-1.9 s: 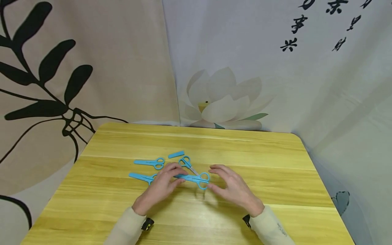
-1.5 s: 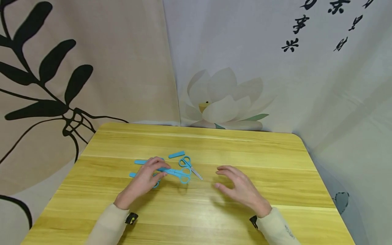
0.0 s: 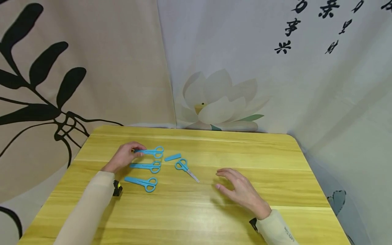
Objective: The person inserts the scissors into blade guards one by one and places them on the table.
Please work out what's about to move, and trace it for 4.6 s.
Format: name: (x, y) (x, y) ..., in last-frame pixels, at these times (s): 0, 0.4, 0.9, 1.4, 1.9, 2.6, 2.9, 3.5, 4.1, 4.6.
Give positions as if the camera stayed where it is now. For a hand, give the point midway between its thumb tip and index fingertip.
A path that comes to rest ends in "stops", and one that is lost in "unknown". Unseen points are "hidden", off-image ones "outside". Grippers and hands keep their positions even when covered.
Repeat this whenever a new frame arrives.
blue-handled scissors: (186, 169) (186, 169) (186, 169) (186, 169) (186, 169) (182, 166) (189, 164) (195, 175) stops
left hand: (141, 152) (141, 153) (142, 154) (142, 151) (144, 162) (139, 175) (142, 176) (147, 177) (147, 178) (154, 174)
right hand: (212, 180) (212, 180) (211, 180) (206, 179) (188, 177) (174, 178) (181, 176) (188, 175) (192, 174) (194, 175)

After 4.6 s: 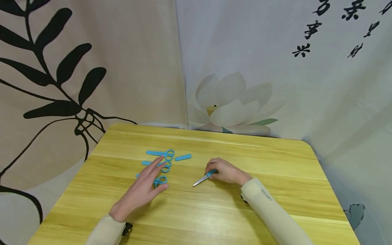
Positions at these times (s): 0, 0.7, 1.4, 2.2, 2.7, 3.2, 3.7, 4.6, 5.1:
blue-handled scissors: (207, 176) (217, 183) (225, 187) (227, 187) (227, 188) (229, 185) (227, 183) (226, 177) (225, 173)
blue blade guard: (183, 157) (183, 157) (186, 157) (188, 160) (189, 162) (189, 161) (190, 163) (195, 168) (196, 170)
left hand: (164, 173) (182, 156) (186, 153) (188, 160) (189, 161) (189, 161) (191, 163) (196, 169) (198, 171)
right hand: (203, 177) (214, 184) (222, 188) (224, 189) (224, 189) (224, 186) (224, 184) (223, 178) (221, 175)

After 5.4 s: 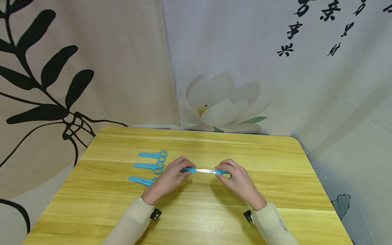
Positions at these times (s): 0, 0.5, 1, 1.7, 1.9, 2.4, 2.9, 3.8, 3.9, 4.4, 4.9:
blue-handled scissors: (216, 171) (214, 172) (212, 172) (210, 172) (209, 172) (208, 172) stops
blue blade guard: (188, 170) (191, 171) (191, 171) (193, 171) (193, 171) (195, 171) stops
left hand: (190, 171) (192, 172) (192, 172) (193, 172) (194, 172) (195, 172) (197, 173) (198, 173) (198, 172) (191, 172) (191, 175)

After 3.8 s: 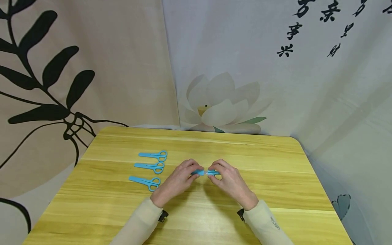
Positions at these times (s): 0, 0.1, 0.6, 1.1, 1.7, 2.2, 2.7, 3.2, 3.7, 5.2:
blue-handled scissors: (208, 173) (208, 173) (210, 174) (208, 175) (207, 176) (207, 176) (206, 175) (205, 177) (204, 179) (152, 196)
blue blade guard: (198, 173) (197, 173) (196, 174) (195, 174) (194, 175) (196, 175) (196, 175) (195, 177) (196, 178) (142, 194)
left hand: (198, 173) (198, 172) (191, 172) (191, 175) (190, 176) (192, 176) (193, 176) (194, 178) (195, 179) (143, 194)
right hand: (205, 174) (206, 174) (208, 175) (206, 176) (205, 177) (205, 177) (203, 177) (202, 178) (201, 179) (218, 173)

